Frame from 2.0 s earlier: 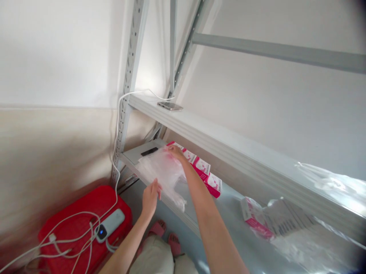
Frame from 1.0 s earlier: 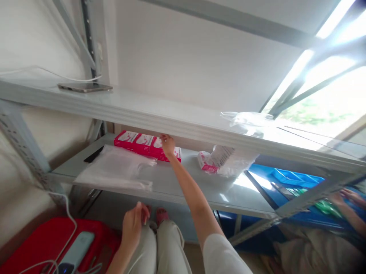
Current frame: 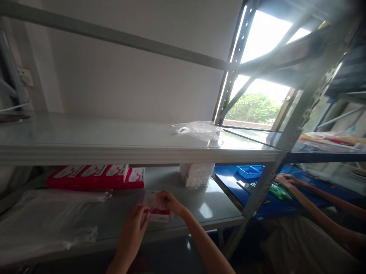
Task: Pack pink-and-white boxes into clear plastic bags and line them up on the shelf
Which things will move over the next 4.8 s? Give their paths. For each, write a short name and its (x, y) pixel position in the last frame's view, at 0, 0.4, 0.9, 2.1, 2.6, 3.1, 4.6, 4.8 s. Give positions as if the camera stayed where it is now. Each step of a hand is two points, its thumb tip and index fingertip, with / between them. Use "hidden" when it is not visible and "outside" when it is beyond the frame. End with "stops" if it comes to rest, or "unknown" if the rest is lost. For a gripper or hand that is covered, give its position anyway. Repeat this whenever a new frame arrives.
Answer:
pink-and-white box: (158, 212) (151, 221) (149, 216) (150, 213) (151, 213) (151, 214) (151, 180) (158, 180)
clear plastic bag: (156, 205) (151, 211) (148, 210) (140, 231) (150, 222) (151, 223) (146, 196) (143, 200)
left hand: (146, 217)/(149, 215) (130, 211)/(128, 215) (143, 225)/(150, 223) (124, 233)/(129, 220) (138, 200)/(136, 208) (133, 215)/(136, 211) (136, 203)/(136, 190) (135, 225)/(140, 219)
right hand: (160, 201)/(157, 202) (169, 204)/(169, 202) (157, 219)/(151, 212) (154, 243)/(153, 238) (170, 207)/(167, 203) (169, 219)/(167, 207) (152, 175)/(156, 170) (160, 178)/(163, 171)

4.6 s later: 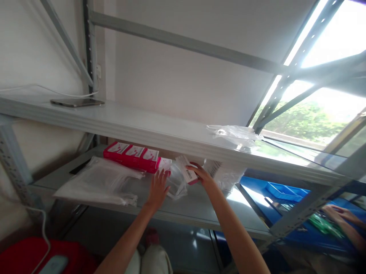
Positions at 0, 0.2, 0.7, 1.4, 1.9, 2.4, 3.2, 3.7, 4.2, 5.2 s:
pink-and-white box: (188, 170) (193, 172) (164, 160) stops
clear plastic bag: (175, 183) (170, 186) (164, 195) (166, 202) (166, 202) (166, 202) (166, 202) (168, 199) (168, 207) (168, 232)
left hand: (169, 186)/(169, 175) (165, 204)/(168, 201) (170, 211)/(170, 201) (158, 167)/(163, 158) (154, 163)/(161, 158) (155, 166)/(162, 158) (156, 165)/(163, 158) (166, 165)/(168, 156) (145, 203)/(143, 187) (130, 210)/(126, 215)
right hand: (186, 166)/(188, 162) (193, 171)/(195, 165) (163, 158)/(172, 158) (168, 167)/(170, 159) (166, 166)/(170, 159) (169, 171)/(170, 163) (168, 170)/(169, 168) (159, 192)/(165, 182) unknown

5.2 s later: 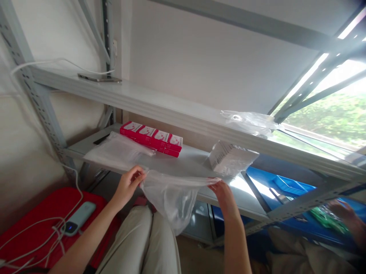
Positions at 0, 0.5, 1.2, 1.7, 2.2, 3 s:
clear plastic bag: (174, 198) (180, 174) (178, 171) (177, 179) (175, 187) (174, 193)
left hand: (145, 174)/(141, 177) (163, 163)/(160, 166) (173, 182)/(170, 187) (159, 188)/(156, 196) (163, 198)/(163, 201) (161, 209)/(166, 201)
right hand: (218, 180)/(213, 180) (211, 173)/(203, 169) (180, 182)/(177, 182) (209, 190)/(210, 191) (209, 205)/(209, 203) (160, 169)/(164, 167)

